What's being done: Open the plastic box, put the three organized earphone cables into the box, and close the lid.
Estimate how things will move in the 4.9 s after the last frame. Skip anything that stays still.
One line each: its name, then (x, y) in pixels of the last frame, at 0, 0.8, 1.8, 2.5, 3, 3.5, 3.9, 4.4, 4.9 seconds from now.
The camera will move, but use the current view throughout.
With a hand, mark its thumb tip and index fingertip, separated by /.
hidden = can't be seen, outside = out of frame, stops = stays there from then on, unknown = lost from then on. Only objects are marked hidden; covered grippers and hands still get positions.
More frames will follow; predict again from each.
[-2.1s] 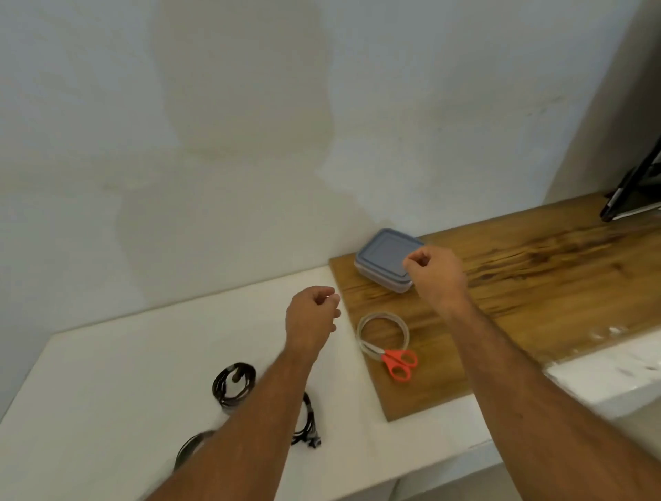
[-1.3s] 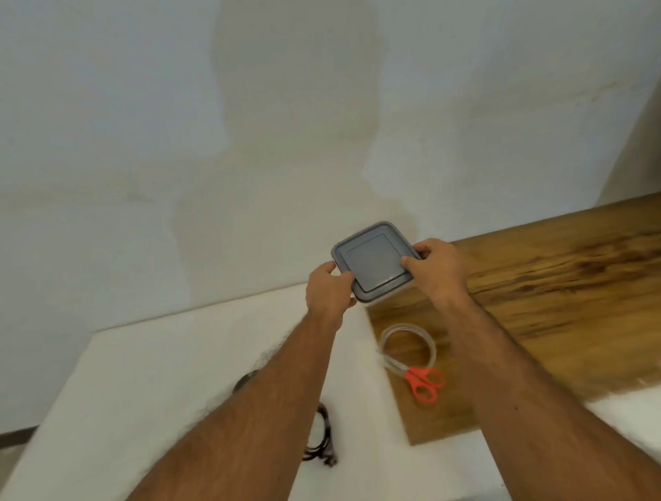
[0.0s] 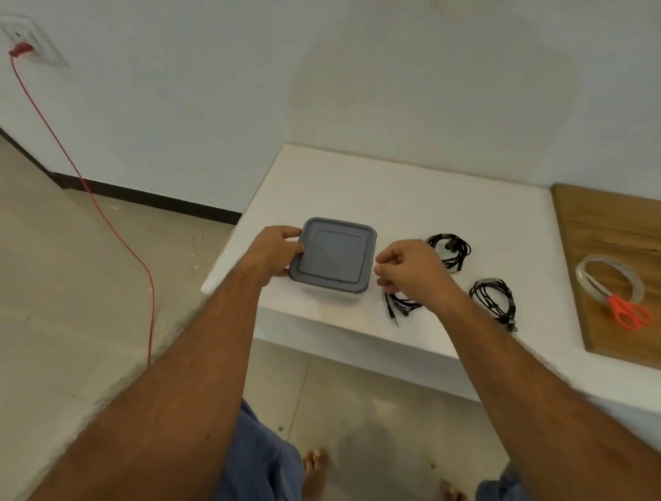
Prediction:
gray square plastic lid: (334, 253) (335, 246) (331, 245) (344, 208) (399, 199) (379, 202) stops
clear plastic box: (334, 264) (333, 260) (329, 259) (332, 255) (332, 252) stops
left hand: (300, 247)/(303, 231) (309, 237)/(296, 242) (333, 290)/(294, 241) (328, 291)/(283, 238) (327, 289)/(288, 232) (329, 275)/(285, 229) (314, 226)/(294, 215) (491, 252)/(485, 253) (489, 286)/(477, 275)
right hand: (377, 269)/(376, 265) (355, 286)/(350, 276) (337, 288)/(342, 281) (373, 224)/(365, 222) (433, 200)/(426, 201) (405, 207)/(425, 195) (469, 213)/(471, 208) (520, 282)/(524, 284) (506, 297)/(505, 291)

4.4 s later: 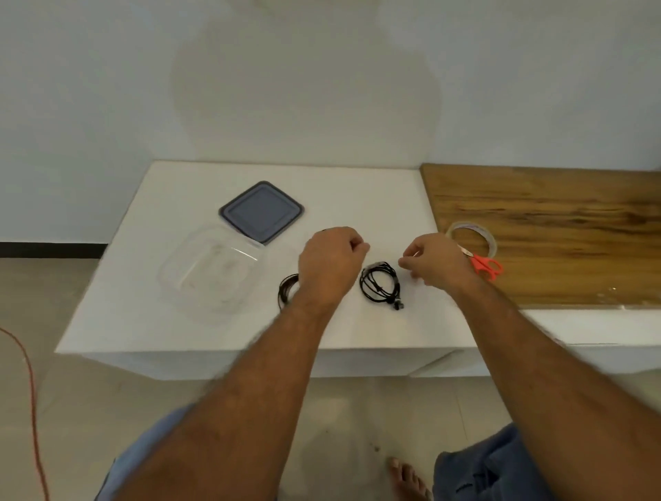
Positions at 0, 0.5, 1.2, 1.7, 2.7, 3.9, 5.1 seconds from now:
coiled black earphone cable: (380, 284) (386, 284) (323, 253) (193, 255) (192, 277) stops
coiled black earphone cable: (330, 247) (330, 247) (330, 247) (330, 247) (330, 247) (240, 244) (210, 262)
left hand: (363, 239)/(361, 241) (374, 270)/(364, 262) (315, 242)/(316, 243) (183, 240)/(181, 242) (270, 225)/(271, 227) (223, 238)/(223, 232) (278, 253)/(274, 255)
right hand: (400, 260)/(404, 261) (393, 277)/(392, 270) (332, 244)/(334, 235) (212, 251)/(214, 243) (330, 227)/(330, 227) (258, 231)/(256, 235) (313, 253)/(314, 252)

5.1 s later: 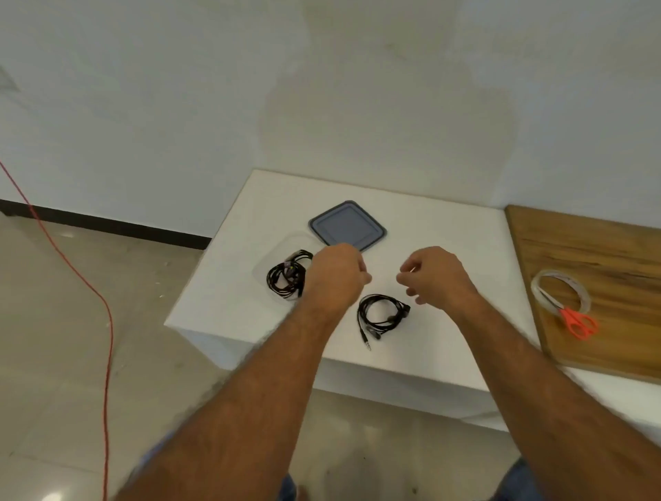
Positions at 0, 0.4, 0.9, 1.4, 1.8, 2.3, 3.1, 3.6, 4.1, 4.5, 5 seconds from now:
gray square plastic lid: (347, 227) (347, 227) (347, 227) (347, 227) (347, 227) (347, 227) (382, 247) (482, 255) (434, 259) (420, 274) (417, 301)
clear plastic box: (293, 273) (293, 273) (293, 273) (293, 273) (293, 273) (293, 273) (313, 278) (382, 301) (428, 316) stops
coiled black earphone cable: (381, 315) (379, 316) (390, 310) (338, 271) (308, 271) (315, 274) (426, 304) (426, 304) (426, 304) hidden hidden
left hand: (369, 272)/(363, 273) (367, 292)/(366, 286) (381, 292)/(378, 290) (324, 250)/(324, 249) (299, 254)/(299, 252) (297, 247)/(301, 241) (280, 251)/(283, 242) (348, 292)/(342, 283) (388, 253)/(385, 273) (385, 270)/(386, 277) (386, 292)/(379, 296)
right hand: (400, 277)/(401, 276) (390, 298)/(402, 304) (406, 293)/(405, 298) (357, 255)/(357, 266) (331, 260)/(329, 269) (340, 254)/(335, 262) (376, 278)/(387, 275) (519, 259)/(513, 261) (479, 279)/(468, 276) (456, 284)/(462, 289) (452, 309)/(461, 314)

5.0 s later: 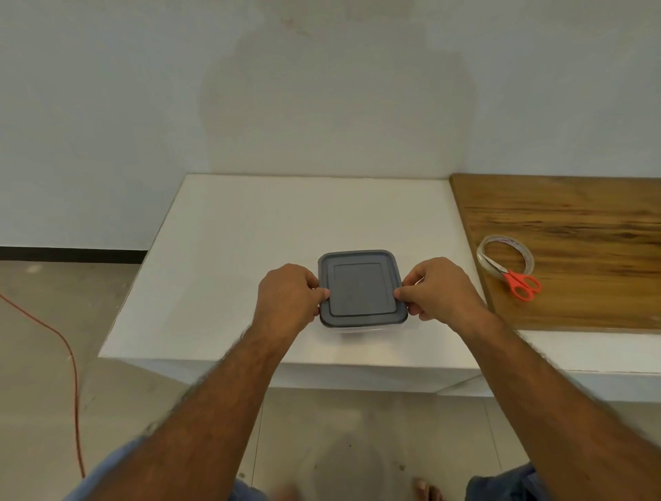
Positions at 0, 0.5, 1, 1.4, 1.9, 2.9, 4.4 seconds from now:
gray square plastic lid: (360, 288) (362, 288) (360, 292) (361, 291) (359, 290) (358, 293) (526, 190)
clear plastic box: (362, 305) (362, 304) (363, 307) (365, 306) (361, 298) (364, 306) (539, 198)
left hand: (325, 285)/(319, 290) (331, 306)/(317, 302) (329, 307)/(321, 306) (331, 297)/(322, 302) (319, 258)/(321, 271) (323, 290)/(323, 299) (501, 196)/(487, 190)
right hand: (395, 291)/(403, 295) (397, 297)/(404, 296) (396, 299)/(400, 307) (399, 285)/(403, 295) (388, 256)/(391, 271) (394, 306)/(396, 308) (567, 199)/(554, 214)

